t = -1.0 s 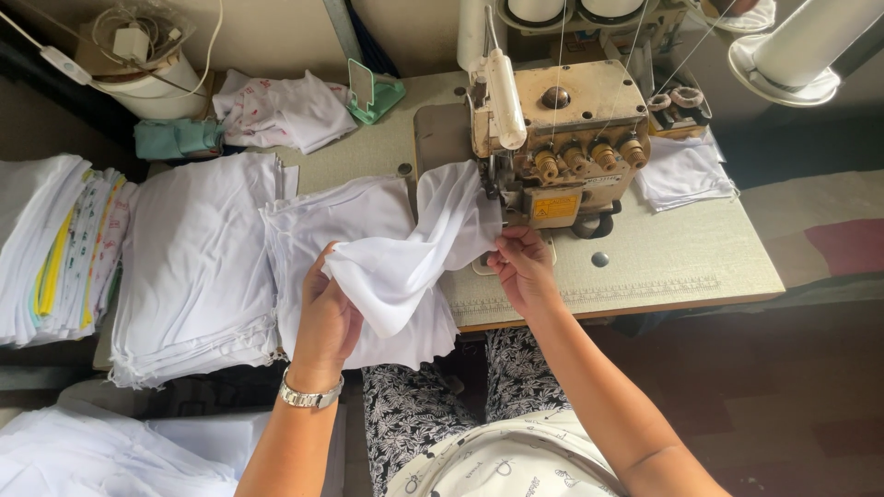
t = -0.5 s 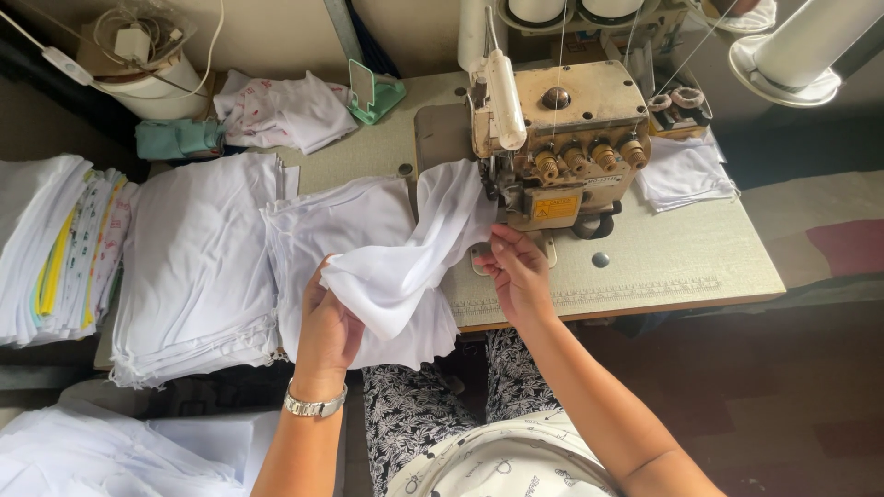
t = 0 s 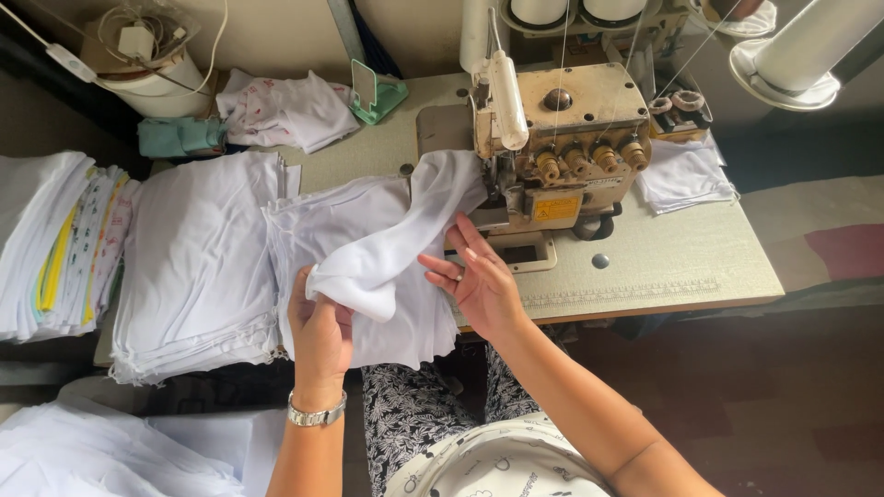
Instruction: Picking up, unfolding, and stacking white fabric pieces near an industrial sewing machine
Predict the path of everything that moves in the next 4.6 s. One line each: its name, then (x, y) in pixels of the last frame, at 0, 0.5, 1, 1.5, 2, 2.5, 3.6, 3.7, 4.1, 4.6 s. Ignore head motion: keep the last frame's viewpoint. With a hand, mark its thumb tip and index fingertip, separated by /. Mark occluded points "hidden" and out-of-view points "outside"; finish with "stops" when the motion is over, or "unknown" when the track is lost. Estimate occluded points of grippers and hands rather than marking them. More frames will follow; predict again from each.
white fabric piece: (403, 240) (397, 244) (405, 289) (494, 326) (522, 287) (532, 298) (433, 306) (433, 306) (421, 331) (346, 366)
left hand: (328, 276)/(329, 278) (335, 298)/(330, 295) (343, 375)/(349, 359) (499, 429)/(490, 419) (522, 380)/(517, 367) (503, 321)/(478, 264) (334, 304)/(329, 309) (328, 304)/(324, 310) (279, 389)/(279, 393) (209, 312)/(199, 299)
right hand: (468, 252)/(459, 214) (455, 233)/(444, 200) (457, 266)/(446, 238) (490, 247)/(486, 239) (529, 205)/(524, 199) (523, 250)/(528, 220) (550, 267)/(542, 258) (555, 264)/(547, 253) (605, 252)/(597, 247) (458, 249)/(458, 247)

